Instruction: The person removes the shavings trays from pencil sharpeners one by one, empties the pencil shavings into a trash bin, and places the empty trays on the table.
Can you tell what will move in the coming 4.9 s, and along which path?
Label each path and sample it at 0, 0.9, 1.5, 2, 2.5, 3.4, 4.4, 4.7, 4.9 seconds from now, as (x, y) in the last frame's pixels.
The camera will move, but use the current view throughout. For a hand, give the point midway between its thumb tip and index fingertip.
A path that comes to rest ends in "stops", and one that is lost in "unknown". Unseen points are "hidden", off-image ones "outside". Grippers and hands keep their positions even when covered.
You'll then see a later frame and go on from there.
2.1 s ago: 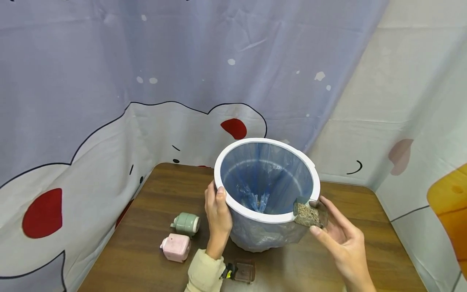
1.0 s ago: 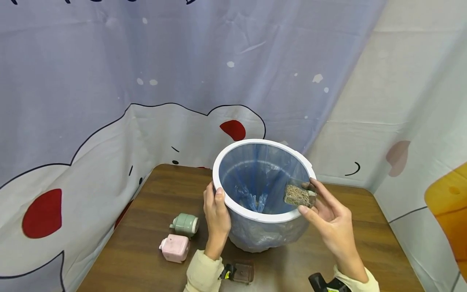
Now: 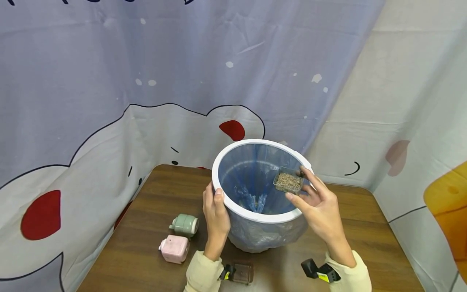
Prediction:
right hand: (291, 181) (283, 177) (285, 179) (288, 178) (286, 180) (278, 185) (279, 186) (289, 182) (293, 182)

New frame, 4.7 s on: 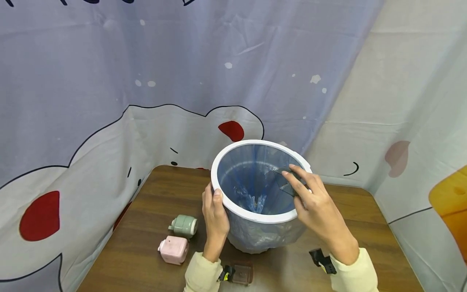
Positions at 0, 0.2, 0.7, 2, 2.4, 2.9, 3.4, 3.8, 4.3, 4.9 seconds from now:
translucent gray-green shavings tray: (287, 182) (291, 182) (301, 180) (319, 197) (321, 201) (324, 208) (323, 214) (324, 219) (322, 224) (318, 230)
right hand: (288, 183) (292, 182) (303, 182) (321, 199) (325, 202) (327, 208) (327, 215) (328, 219) (326, 224) (322, 230)

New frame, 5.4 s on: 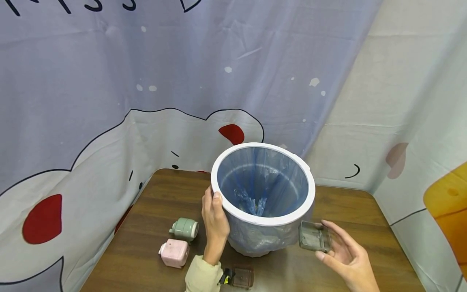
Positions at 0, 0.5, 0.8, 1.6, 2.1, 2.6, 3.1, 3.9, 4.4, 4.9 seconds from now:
translucent gray-green shavings tray: (314, 237) (307, 243) (304, 247) (288, 262) (282, 271) (278, 276) (275, 279) (273, 280) stops
right hand: (317, 237) (311, 242) (307, 245) (290, 259) (282, 267) (279, 272) (277, 275) (275, 276) (273, 278) (271, 276)

